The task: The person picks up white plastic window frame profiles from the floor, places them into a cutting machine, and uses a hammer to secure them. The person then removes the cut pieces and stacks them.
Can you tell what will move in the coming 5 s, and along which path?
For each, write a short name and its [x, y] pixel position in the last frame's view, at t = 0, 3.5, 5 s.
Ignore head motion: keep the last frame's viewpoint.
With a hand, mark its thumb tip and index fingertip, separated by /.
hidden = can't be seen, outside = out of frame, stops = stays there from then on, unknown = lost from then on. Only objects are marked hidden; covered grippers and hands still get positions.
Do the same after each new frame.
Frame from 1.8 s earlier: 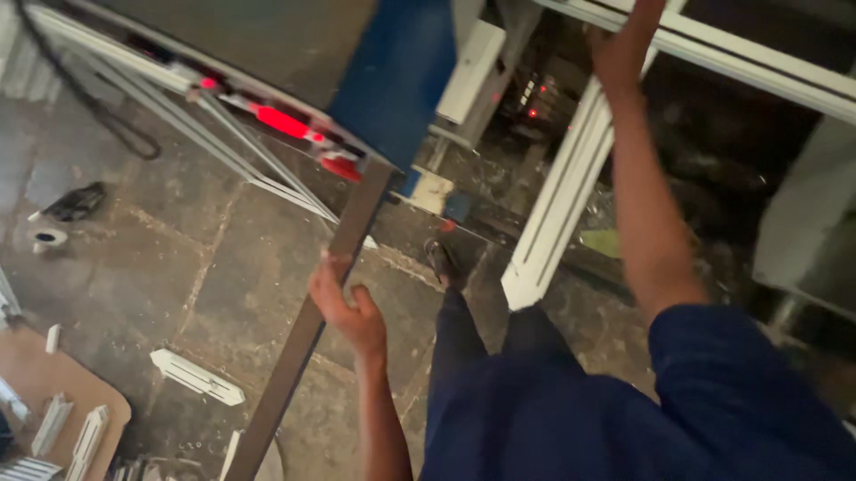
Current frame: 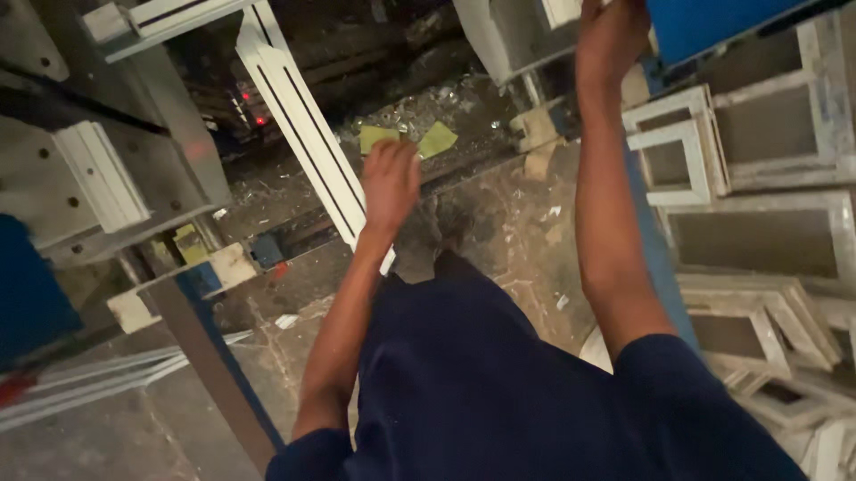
long white grooved profile: [194, 13] hidden outside
right hand: outside [637, 154]/[644, 148] outside

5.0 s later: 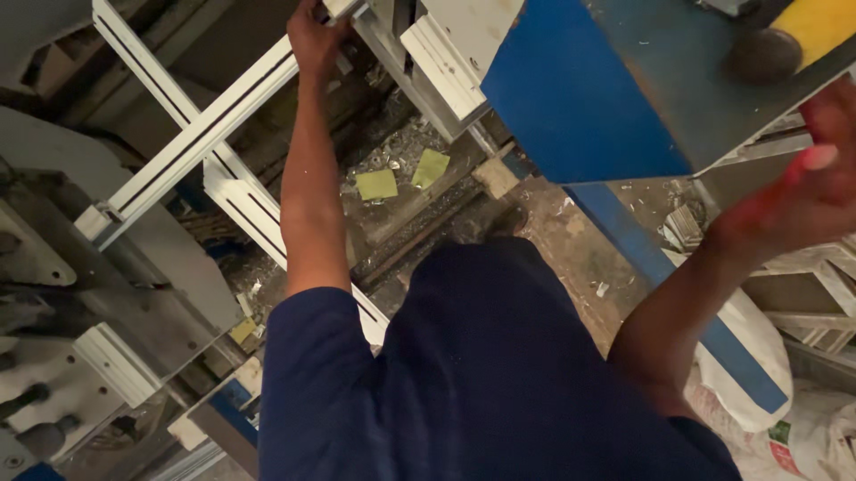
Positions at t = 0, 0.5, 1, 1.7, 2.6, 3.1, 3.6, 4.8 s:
white mitred profile with printed film: [251, 224] [251, 224] [251, 224] [325, 306] [266, 275] [285, 258] [305, 255] [322, 265]
white mitred slotted profile: [265, 211] [265, 211] [265, 211] [337, 291] [393, 257] [412, 252] [422, 252] [366, 287]
right hand: [819, 155]/[813, 101] [827, 209]/[807, 156] [540, 283]/[526, 260] [337, 300]/[348, 296] [428, 290]/[430, 284] [453, 286]/[452, 279] [466, 288]/[465, 280] [421, 316]/[415, 309]

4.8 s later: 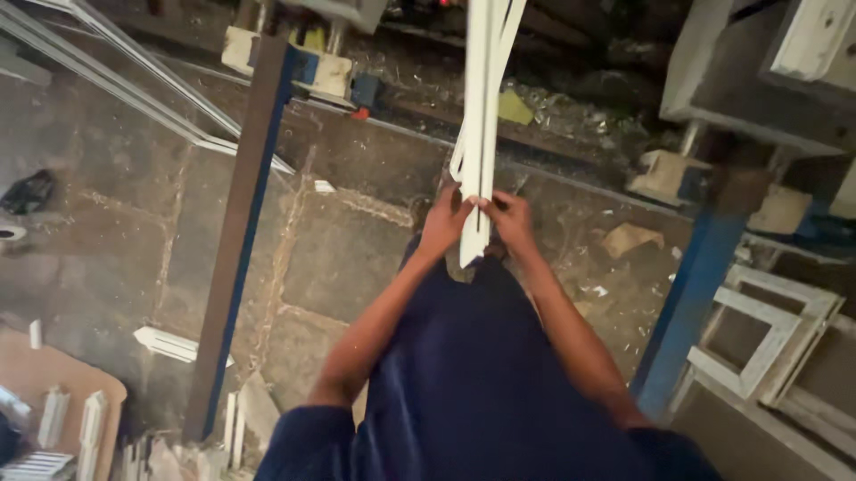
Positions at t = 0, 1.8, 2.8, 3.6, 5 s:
white mitred profile with printed film: [498, 67] [281, 87] [210, 121] [135, 111] [209, 87]
white mitred slotted profile: [479, 134] [486, 73] stops
yellow-handled chisel: hidden hidden hidden [217, 122] [269, 124]
left hand: [473, 195]/[462, 180] [272, 186]/[284, 186] [252, 185]/[254, 193] [264, 172]/[268, 180] [158, 182]/[132, 180]

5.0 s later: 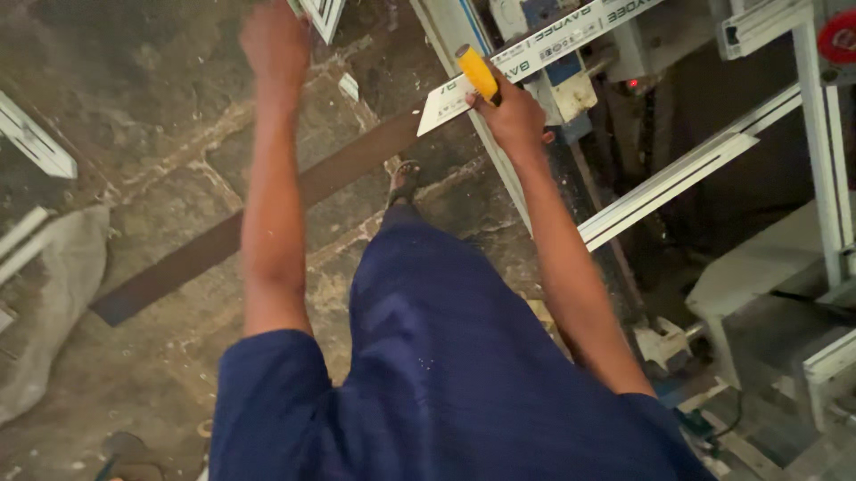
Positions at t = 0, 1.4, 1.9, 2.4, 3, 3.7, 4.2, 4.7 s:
white mitred profile with printed film: [542, 51] [570, 40] [561, 43] [538, 60] [545, 39] [537, 34] [554, 27] [570, 24]
left hand: [306, 7]/outside [464, 114]/[472, 65] [462, 115]/[469, 65] [473, 97]/[466, 89] [461, 101]/[475, 57] [500, 56]/[507, 28] [505, 65]/[513, 26] [509, 68]/[503, 39]

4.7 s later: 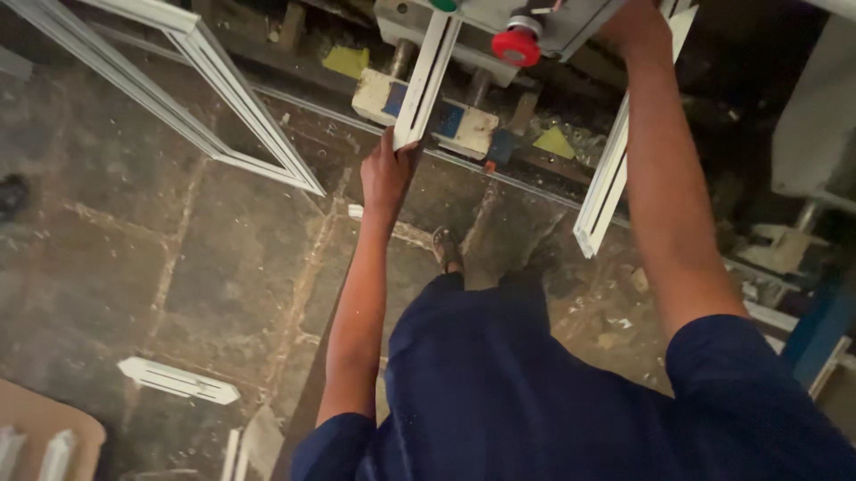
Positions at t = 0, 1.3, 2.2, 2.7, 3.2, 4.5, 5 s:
left hand: [410, 142]/[392, 127] [419, 151]/[414, 120] [408, 139]/[387, 124] [419, 139]/[392, 117] [426, 143]/[398, 117] [434, 135]/[408, 110] [427, 133]/[406, 109]
right hand: [575, 8]/outside [430, 61]/[453, 1] [407, 122]/[438, 79] [410, 131]/[428, 101] [413, 137]/[440, 106] [465, 190]/[539, 169] [482, 204]/[545, 185]

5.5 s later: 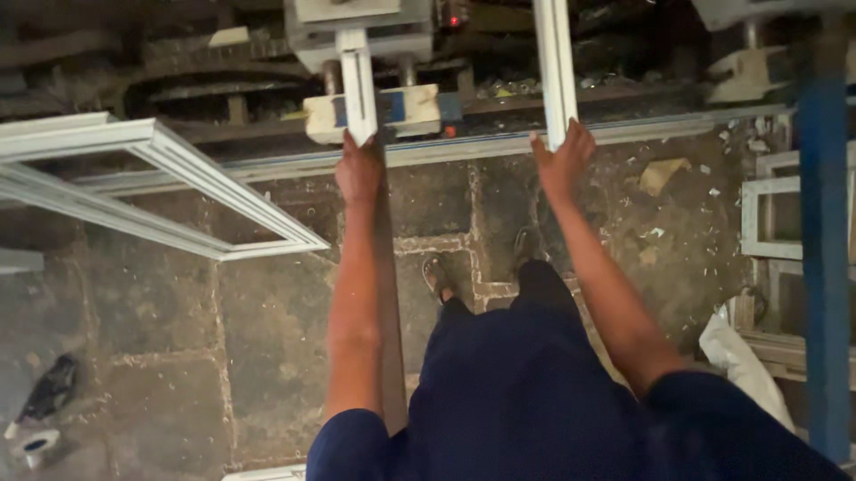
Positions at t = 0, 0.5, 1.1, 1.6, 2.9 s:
white mitred profile with printed film: [357, 87] [350, 105] stops
white mitred slotted profile: [555, 67] [583, 59] [790, 50] [782, 34] [787, 42]
left hand: [373, 136]/[344, 127] [516, 198]/[497, 175] [750, 27]/[745, 3] outside [719, 61]/[717, 54]
right hand: [525, 132]/[570, 105] [593, 154]/[614, 141] [790, 65]/[834, 52] [761, 66]/[800, 71] [784, 37]/outside

